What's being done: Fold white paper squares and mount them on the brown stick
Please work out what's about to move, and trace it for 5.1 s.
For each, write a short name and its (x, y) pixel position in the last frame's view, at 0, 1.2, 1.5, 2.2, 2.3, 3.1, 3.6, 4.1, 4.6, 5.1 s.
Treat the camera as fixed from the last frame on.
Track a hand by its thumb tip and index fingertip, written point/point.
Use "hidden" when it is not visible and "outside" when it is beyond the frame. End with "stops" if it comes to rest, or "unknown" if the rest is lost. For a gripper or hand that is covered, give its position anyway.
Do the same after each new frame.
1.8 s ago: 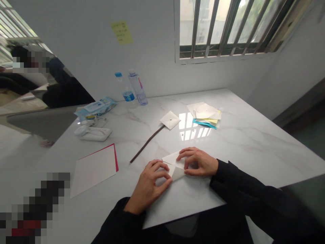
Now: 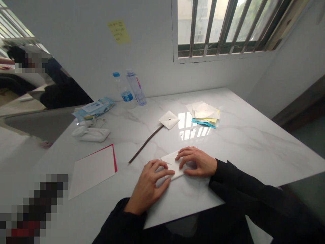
folded white paper square: (173, 165) (172, 159) (173, 159) (173, 159) (172, 159) (173, 159) (173, 158) (170, 154) (171, 152) (172, 152)
left hand: (168, 178)/(175, 175) (168, 168)/(173, 165) (168, 167)/(173, 164) (168, 168)/(173, 163) (168, 168)/(173, 164) (168, 167)/(172, 161) (168, 167)/(173, 160) (169, 161)/(171, 155) (173, 161)/(174, 153) (171, 159)/(173, 153)
right hand: (185, 173)/(181, 171) (181, 168)/(176, 164) (181, 167)/(176, 164) (181, 167)/(176, 164) (180, 166)/(177, 164) (184, 164)/(177, 165) (176, 165)/(172, 158) (173, 160)/(171, 153) (174, 157)/(171, 150) (175, 156)/(171, 152)

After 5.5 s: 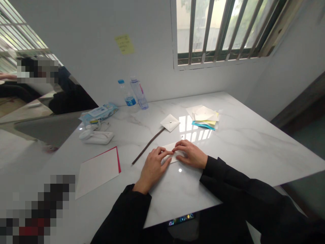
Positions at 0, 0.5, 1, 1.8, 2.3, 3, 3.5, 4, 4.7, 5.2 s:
folded white paper square: (173, 152) (172, 153) (173, 152) (172, 154) (172, 153) (172, 154) (179, 197) (180, 174) (165, 134) (161, 133)
left hand: (170, 158)/(173, 154) (169, 158)/(173, 153) (169, 158)/(173, 154) (168, 159)/(172, 156) (170, 162)/(172, 155) (169, 178)/(173, 162) (168, 227)/(174, 208) (176, 176)/(184, 169) (166, 136)/(165, 132) (162, 135)/(161, 133)
right hand: (177, 156)/(172, 153) (181, 155)/(173, 154) (185, 154)/(175, 155) (182, 157)/(175, 157) (183, 157)/(174, 155) (183, 160)/(175, 161) (190, 214)/(180, 211) (179, 171)/(174, 169) (182, 139)/(181, 139) (179, 142)/(178, 140)

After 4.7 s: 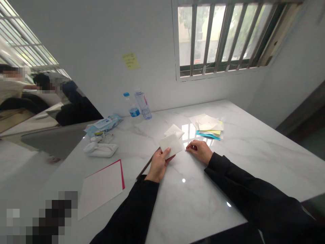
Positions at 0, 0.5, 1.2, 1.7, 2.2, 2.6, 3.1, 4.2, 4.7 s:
folded white paper square: (171, 146) (166, 144) (172, 148) (177, 162) (178, 158) (178, 151) stops
small metal pin: (186, 150) (183, 150) (185, 144) (182, 153) (180, 154) (180, 151) stops
left hand: (171, 147)/(170, 143) (168, 146)/(166, 144) (173, 149)/(172, 148) (180, 160)/(181, 161) (183, 158)/(180, 149) (175, 149)/(177, 147) (181, 153)/(178, 149) (178, 150)/(176, 148) (179, 150)/(178, 149)
right hand: (188, 150)/(187, 149) (185, 153)/(183, 151) (184, 144)/(185, 145) (184, 153)/(182, 150) (182, 152)/(181, 149) (182, 148)/(182, 144) (182, 149)/(180, 148) (179, 154)/(177, 153) (179, 153)/(178, 153)

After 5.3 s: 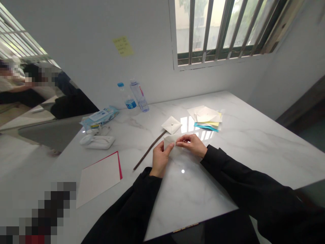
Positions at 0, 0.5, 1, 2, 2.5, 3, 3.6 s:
small metal pin: (175, 144) (184, 135) (209, 151) (172, 144) stops
right hand: (176, 144)/(176, 144) (185, 137)/(184, 138) (212, 154)/(210, 150) (174, 144)/(174, 145) stops

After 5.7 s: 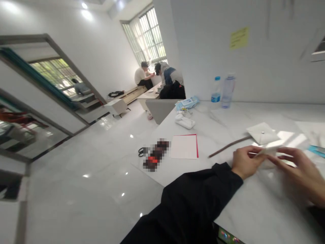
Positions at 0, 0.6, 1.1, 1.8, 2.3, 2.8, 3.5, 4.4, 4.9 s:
folded white paper square: (269, 156) (268, 156) (266, 154) (265, 151) (263, 149) stops
right hand: (268, 157)/(275, 150) (268, 152)/(264, 149) unknown

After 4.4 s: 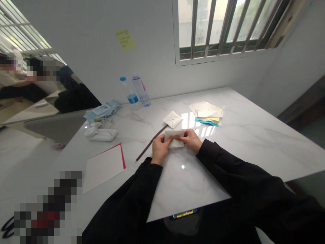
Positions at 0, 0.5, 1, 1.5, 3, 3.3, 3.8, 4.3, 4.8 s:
folded white paper square: (174, 139) (173, 137) (175, 137) (173, 136) (173, 130) (174, 132) (173, 131) (181, 126) (182, 129)
brown stick with white paper square attached: (158, 133) (158, 133) (158, 133) (158, 133) (158, 133) (158, 133) (158, 133) (158, 132) (158, 121)
small metal pin: hidden hidden (174, 137) (173, 136) (173, 130) (176, 129) (179, 127) (183, 126) hidden
left hand: (176, 136)/(174, 135) (175, 135)/(172, 133) (174, 135)/(174, 134) (170, 132)/(170, 132) (171, 134)/(166, 131) (172, 137)/(167, 132) (171, 133)/(168, 133) (159, 135)/(159, 133) (162, 124)/(159, 120)
right hand: (173, 138)/(173, 136) (174, 135)/(172, 135) (173, 136)/(173, 134) (174, 134)/(172, 131) (177, 131)/(176, 131) (179, 131)/(179, 130) (176, 131)/(178, 130) (184, 121)/(183, 118) (181, 124)/(179, 124)

